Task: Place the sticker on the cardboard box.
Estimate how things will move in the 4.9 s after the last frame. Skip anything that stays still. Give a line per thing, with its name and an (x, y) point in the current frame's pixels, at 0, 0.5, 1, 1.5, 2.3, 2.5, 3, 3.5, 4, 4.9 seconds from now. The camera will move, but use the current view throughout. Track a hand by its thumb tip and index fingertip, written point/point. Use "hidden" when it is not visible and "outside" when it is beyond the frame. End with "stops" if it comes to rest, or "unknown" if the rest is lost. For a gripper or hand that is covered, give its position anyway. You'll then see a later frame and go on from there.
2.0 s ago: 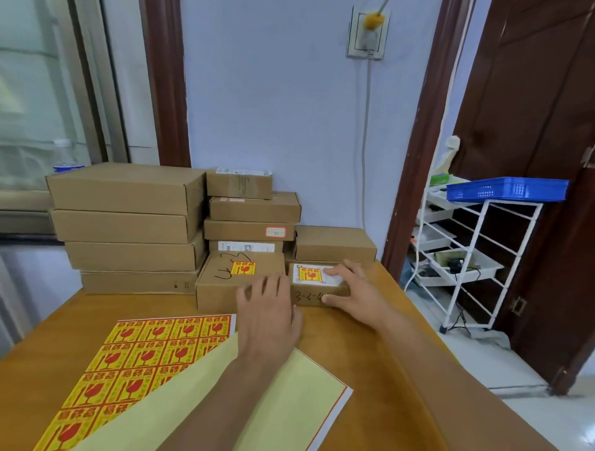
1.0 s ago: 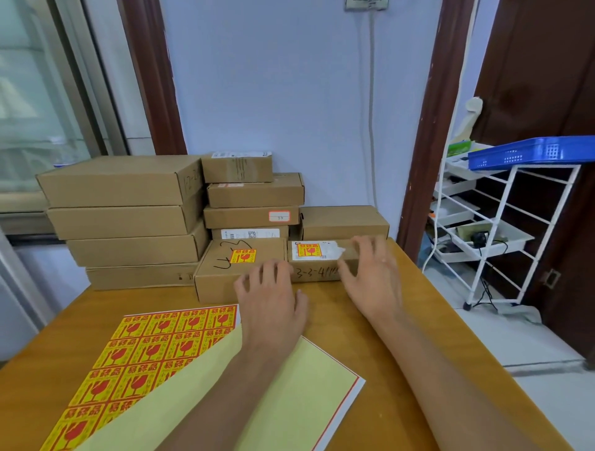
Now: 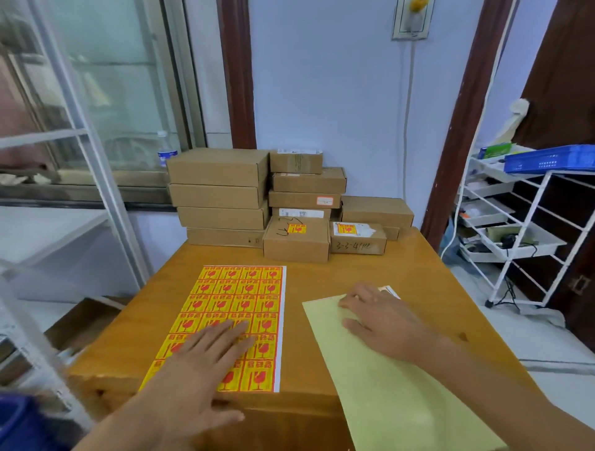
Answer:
empty pale yellow backing sheet: (400, 386) (310, 353) (302, 381) (296, 386) hidden hidden hidden hidden hidden hidden
sheet of red and yellow fragile stickers: (228, 321) (216, 282) (253, 318) (251, 323) (262, 328) (264, 328) (262, 323) (256, 322) (234, 315) (234, 315)
left hand: (250, 416)/(255, 343) (201, 323)/(216, 299) (260, 366)/(272, 342) (267, 375)/(275, 355) (276, 449)/(285, 375) (241, 422)/(278, 369) (255, 430)/(287, 373) (291, 401)/(288, 363) (343, 283)/(338, 268) (349, 266)/(348, 247)
right hand: (345, 315)/(340, 302) (319, 312)/(305, 311) (333, 323)/(311, 314) (315, 312)/(307, 302) (327, 310)/(326, 298) (327, 311)/(326, 298) (326, 310)/(324, 306) (315, 314)/(302, 294) (368, 259)/(354, 236) (376, 199)/(369, 197)

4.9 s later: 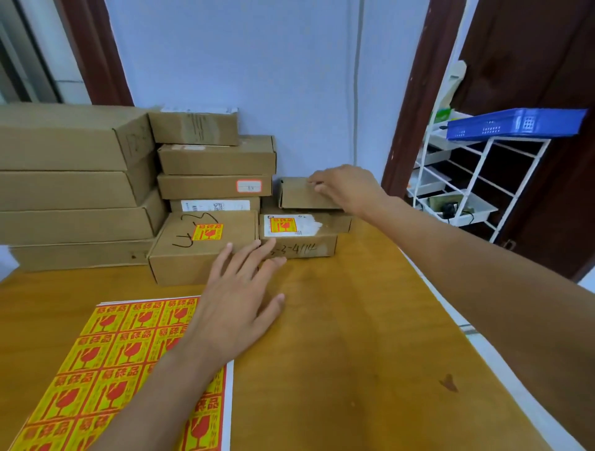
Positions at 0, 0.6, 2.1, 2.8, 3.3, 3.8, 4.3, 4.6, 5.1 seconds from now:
sheet of red and yellow fragile stickers: (116, 372) (116, 372) (168, 362) (168, 369) (170, 372) (169, 374) (172, 373) stops
plain flat cardboard box: (316, 193) (334, 195) (343, 361) stops
left hand: (284, 291)/(283, 258) (282, 290)/(282, 256) (65, 449)/(81, 399) outside outside outside outside outside outside
right hand: (319, 181)/(310, 177) (364, 211)/(349, 186) outside outside outside outside outside outside outside

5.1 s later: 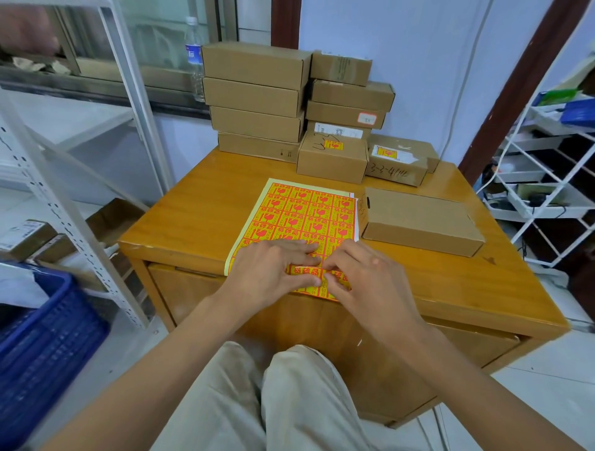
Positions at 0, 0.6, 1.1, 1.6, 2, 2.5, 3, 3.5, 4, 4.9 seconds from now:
left hand: (323, 277)/(321, 257) (322, 279)/(320, 254) (322, 277)/(320, 254) (323, 277)/(323, 251) (326, 276)/(323, 254) (328, 275)/(321, 261) (326, 273)/(319, 260) (326, 271)/(321, 253) (325, 272)/(323, 244) (316, 259)/(315, 237)
right hand: (325, 275)/(328, 272) (326, 277)/(325, 270) (327, 275)/(326, 270) (327, 277)/(327, 273) (325, 284)/(327, 268) (324, 277)/(330, 269) (325, 269)/(331, 270) (325, 263)/(334, 268) (324, 260)/(323, 254) (338, 272)/(341, 277)

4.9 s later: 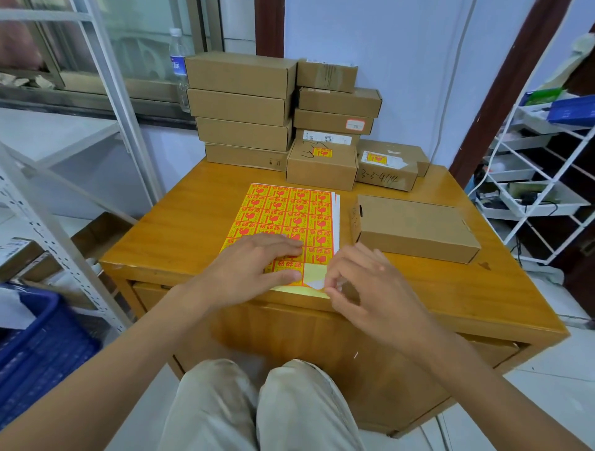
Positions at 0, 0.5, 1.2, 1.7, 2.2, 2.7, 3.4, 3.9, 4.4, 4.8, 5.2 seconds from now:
sheet of red and yellow fragile stickers: (282, 231) (265, 218) stops
plain flat cardboard box: (415, 228) (415, 228) (415, 228) (413, 219) (411, 210) (407, 200) stops
red and yellow fragile sticker: (321, 283) (410, 255) (425, 211) (410, 198) (409, 193) (412, 195) stops
left hand: (305, 272)/(304, 249) (375, 244)/(374, 230) (423, 183)/(426, 173) (415, 227)/(418, 175) (406, 216)/(406, 167) (408, 206)/(403, 179) (406, 201)/(404, 185) (406, 208)/(406, 190) stops
right hand: (328, 286)/(331, 291) (405, 261)/(414, 248) (430, 207)/(439, 182) (417, 191)/(421, 162) (414, 188)/(422, 156) (416, 191)/(427, 162) (416, 192)/(427, 162) (416, 196)/(423, 173) (416, 199)/(422, 176) (408, 201)/(415, 192) (406, 205)/(411, 192)

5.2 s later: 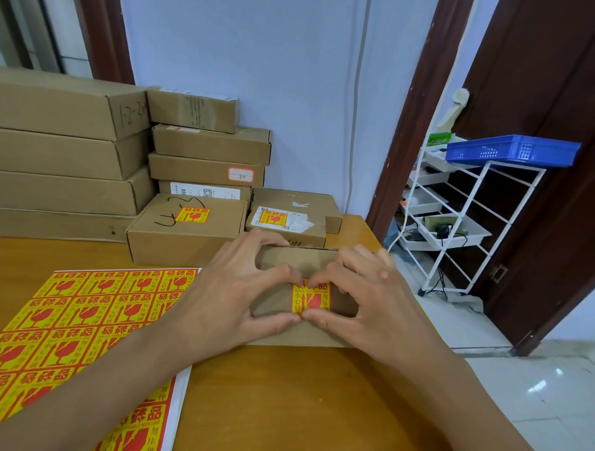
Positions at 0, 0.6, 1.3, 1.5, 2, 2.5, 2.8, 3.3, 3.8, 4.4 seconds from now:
plain flat cardboard box: (309, 298) (303, 288) (304, 289) (304, 288) (304, 286) (300, 291) (304, 290) (301, 267) (306, 270) (306, 270)
flat cardboard box with white K-shaped mark: (297, 204) (297, 204) (297, 204) (297, 204) (297, 204) (297, 204) (297, 204) (297, 204) (296, 202) (330, 166)
red and yellow fragile sticker: (311, 298) (301, 288) (303, 289) (303, 288) (303, 284) (298, 280) (304, 278) (300, 258) stops
left hand: (299, 316)/(299, 283) (289, 305)/(290, 275) (289, 305)/(295, 261) (288, 302)/(291, 256) (293, 325)/(306, 258) (288, 314)/(294, 270) (294, 312)/(302, 266) (271, 295)/(284, 258) (271, 292)/(285, 256) (275, 298)/(285, 264)
right hand: (300, 312)/(308, 286) (315, 295)/(317, 285) (312, 280)/(322, 232) (310, 280)/(323, 229) (320, 269)/(322, 233) (324, 282)/(312, 269) (311, 309)/(317, 267) (308, 290)/(321, 242) (333, 199)/(344, 208) (361, 141)/(383, 152)

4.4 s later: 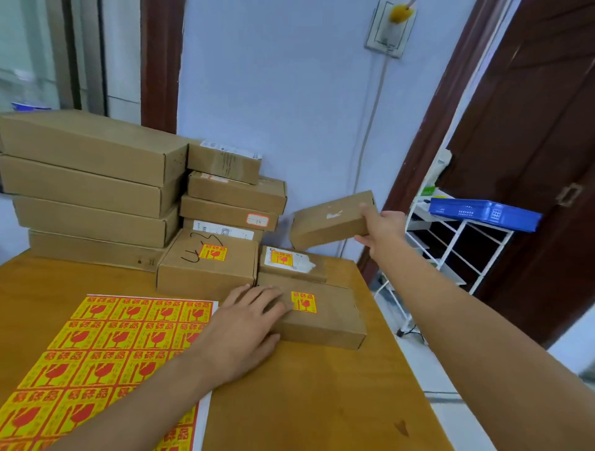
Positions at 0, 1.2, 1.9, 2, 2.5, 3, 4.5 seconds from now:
sheet of red and yellow fragile stickers: (112, 363) (104, 393) (99, 430) (102, 425) (91, 435) (88, 441) outside
flat cardboard box with white K-shaped mark: (333, 221) (329, 435) stops
left hand: (281, 336)/(291, 306) outside/(110, 445) outside/(138, 444) outside/(134, 450) outside outside outside
right hand: (361, 205)/(377, 214) outside outside outside outside outside outside

